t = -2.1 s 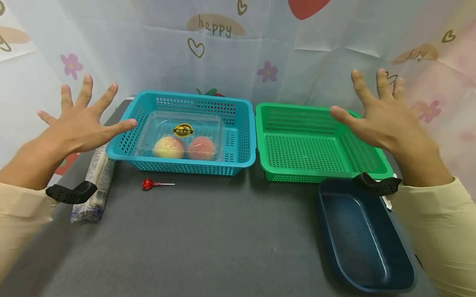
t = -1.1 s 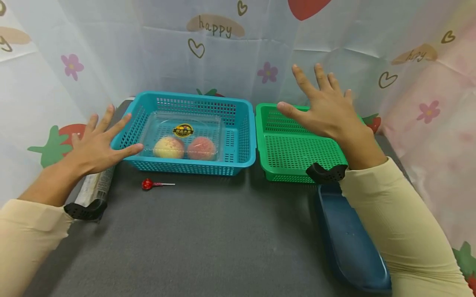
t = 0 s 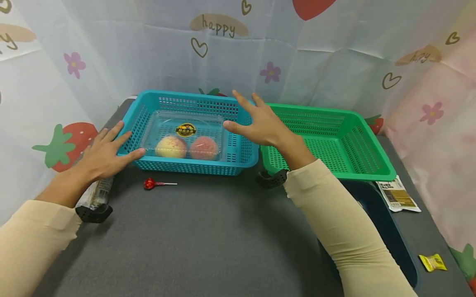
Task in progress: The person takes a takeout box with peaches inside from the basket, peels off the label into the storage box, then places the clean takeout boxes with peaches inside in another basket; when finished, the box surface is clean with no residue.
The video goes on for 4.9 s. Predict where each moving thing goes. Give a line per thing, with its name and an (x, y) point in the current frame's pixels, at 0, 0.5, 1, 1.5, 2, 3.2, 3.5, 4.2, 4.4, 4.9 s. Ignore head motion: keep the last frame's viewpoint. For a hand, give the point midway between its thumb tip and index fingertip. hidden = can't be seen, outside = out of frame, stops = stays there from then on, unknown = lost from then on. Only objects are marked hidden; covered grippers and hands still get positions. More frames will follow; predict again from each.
clear plastic takeout box with two peaches: (183, 136) (183, 136) (183, 136) (183, 136) (188, 133) (208, 116) (217, 123) (236, 148) (239, 155) (250, 172)
round yellow and black sticker label: (186, 130) (186, 130) (186, 130) (186, 130) (189, 125) (211, 103) (221, 109) (242, 133) (247, 142) (258, 159)
right hand: (228, 110) (211, 120) (208, 131) (208, 135) (214, 125) (251, 108) (264, 114) (290, 139) (294, 147) (303, 166)

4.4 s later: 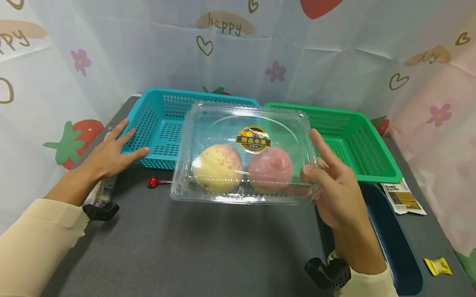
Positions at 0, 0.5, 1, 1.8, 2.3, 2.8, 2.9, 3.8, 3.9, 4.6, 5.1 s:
clear plastic takeout box with two peaches: (245, 154) (256, 171) (256, 180) (256, 190) (254, 195) (255, 204) (255, 207) (257, 215) stops
round yellow and black sticker label: (254, 140) (264, 158) (265, 166) (263, 177) (261, 183) (262, 192) (262, 196) (263, 205) (263, 206) stops
left hand: (145, 140) (145, 139) (143, 123) (194, 154) (206, 166) (210, 177) (210, 179) (215, 190) (215, 191) (217, 195) (218, 196)
right hand: (301, 147) (310, 167) (309, 174) (307, 185) (304, 189) (304, 198) (303, 201) (299, 208) (298, 209) (294, 210) (294, 208)

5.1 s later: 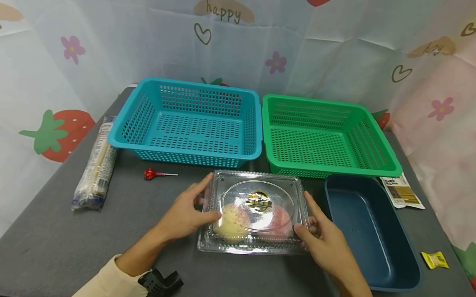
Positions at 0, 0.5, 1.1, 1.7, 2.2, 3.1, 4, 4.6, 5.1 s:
round yellow and black sticker label: (258, 202) (259, 202) (259, 202) (259, 202) (259, 202) (276, 196) (343, 199) (361, 207) (357, 214)
left hand: (215, 190) (216, 191) (222, 200) stops
right hand: (293, 202) (290, 187) (264, 181) (254, 191) (257, 191) (273, 183) (336, 185) (352, 192) (349, 199)

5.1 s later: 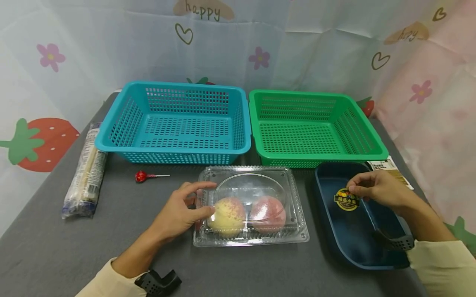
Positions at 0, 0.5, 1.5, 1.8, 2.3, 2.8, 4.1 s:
clear plastic takeout box with two peaches: (250, 207) (250, 207) (250, 207) (250, 207) (250, 207) (250, 207) (256, 198)
round yellow and black sticker label: (347, 200) (340, 205) stops
right hand: (338, 186) (331, 192) (352, 161) (364, 142) (363, 135) (354, 145) (354, 144)

